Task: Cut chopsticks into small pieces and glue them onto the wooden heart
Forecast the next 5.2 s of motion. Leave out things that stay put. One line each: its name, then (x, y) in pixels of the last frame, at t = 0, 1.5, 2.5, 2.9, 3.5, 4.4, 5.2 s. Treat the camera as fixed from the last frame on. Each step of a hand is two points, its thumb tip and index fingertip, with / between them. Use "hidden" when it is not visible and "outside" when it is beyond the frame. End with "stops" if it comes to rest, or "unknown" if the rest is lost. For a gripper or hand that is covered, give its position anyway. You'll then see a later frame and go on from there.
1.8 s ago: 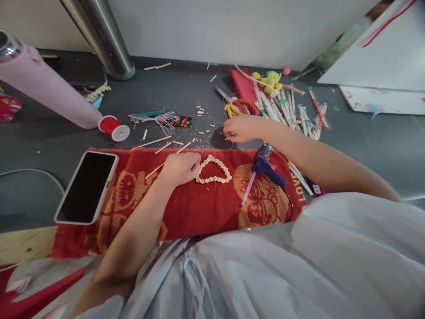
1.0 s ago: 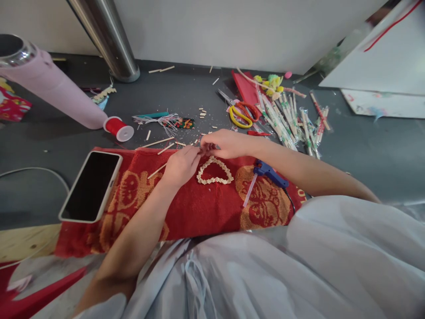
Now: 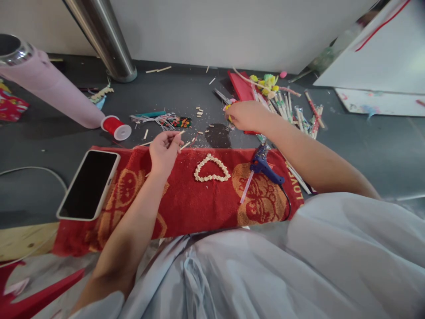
cut length of wooden chopstick: (179, 134) (187, 145) (187, 145) (186, 144) (183, 146) stops
left hand: (179, 136)/(180, 134) (181, 151)/(185, 153) (181, 152)/(184, 155) (182, 152)/(186, 154) (184, 159)/(185, 165) stops

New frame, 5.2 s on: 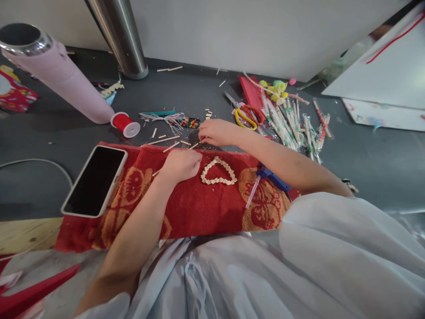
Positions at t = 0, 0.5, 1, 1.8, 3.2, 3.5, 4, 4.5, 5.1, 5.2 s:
right hand: (203, 141)/(202, 142) (206, 136)/(204, 138) (220, 124)/(215, 126) (211, 124)/(209, 125) (208, 116)/(208, 116) (215, 112)/(213, 113) (213, 108)/(208, 109) (212, 112)/(204, 113) (216, 108)/(209, 109) (221, 108)/(215, 108)

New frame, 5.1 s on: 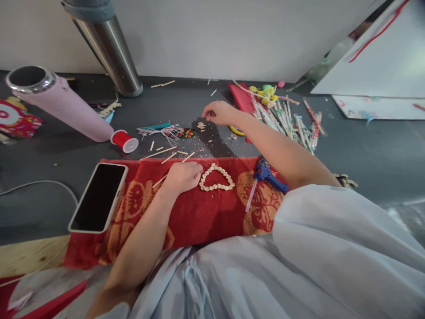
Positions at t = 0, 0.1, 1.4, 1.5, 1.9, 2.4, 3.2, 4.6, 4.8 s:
blue hot glue gun: (266, 175) (266, 175) (269, 172) (267, 171) (275, 172) (269, 160) (255, 135) (261, 129) (261, 129)
left hand: (195, 172)/(196, 176) (194, 170)/(196, 174) (193, 163)/(194, 161) (193, 163)/(194, 161) (193, 163)/(194, 161) (192, 162)/(193, 159) (190, 160)/(186, 159) (204, 123)/(203, 124) (206, 123)/(203, 123)
right hand: (210, 118)/(203, 119) (215, 117)/(208, 117) (267, 181)/(273, 172) (265, 179)/(272, 171) (273, 179)/(277, 170) unknown

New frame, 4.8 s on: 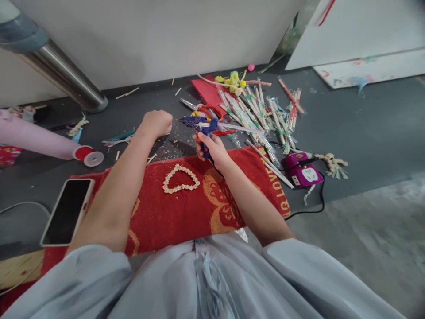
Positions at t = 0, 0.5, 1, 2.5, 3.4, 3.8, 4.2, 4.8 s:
blue hot glue gun: (204, 126) (200, 130) (192, 141) (185, 148) stops
small wooden chopstick piece: hidden (136, 135) hidden (155, 148) stops
left hand: (169, 126)/(168, 126) (137, 139)/(136, 141) (159, 157)/(158, 157) (158, 149)/(154, 148) (155, 153)/(153, 151) stops
right hand: (197, 131)/(195, 138) (193, 136)/(191, 143) (183, 150)/(187, 157) (180, 157)/(184, 167) (181, 158)/(187, 167) stops

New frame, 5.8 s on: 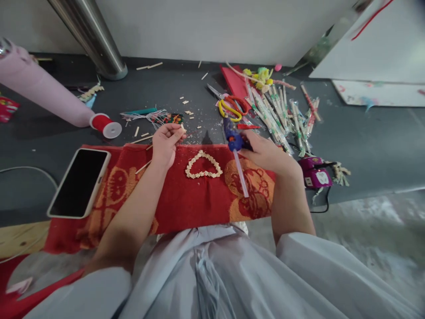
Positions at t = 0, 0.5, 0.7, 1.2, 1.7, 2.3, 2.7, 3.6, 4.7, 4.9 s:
blue hot glue gun: (234, 138) (250, 152) stops
small wooden chopstick piece: (183, 127) (181, 126) (181, 126) (182, 127) (185, 128) (198, 134) stops
small wooden chopstick piece: hidden hidden (187, 113) (186, 114) (193, 130) (206, 141) (204, 140) (204, 132) (200, 133) (201, 134)
left hand: (187, 129)/(178, 128) (185, 129)/(177, 128) (186, 129)/(177, 128) (186, 130)/(179, 129) (189, 131)/(182, 130) (200, 140)/(193, 136) (200, 140)/(192, 137) (202, 139)/(198, 133) stops
right hand: (238, 149)/(237, 143) (233, 131)/(227, 127) (208, 117)/(205, 119) (194, 118)/(192, 119) (198, 132)/(204, 129) (204, 142)/(206, 139) (200, 141)/(205, 138) (202, 132)/(202, 132) (199, 136)/(199, 137) (200, 136)/(200, 137)

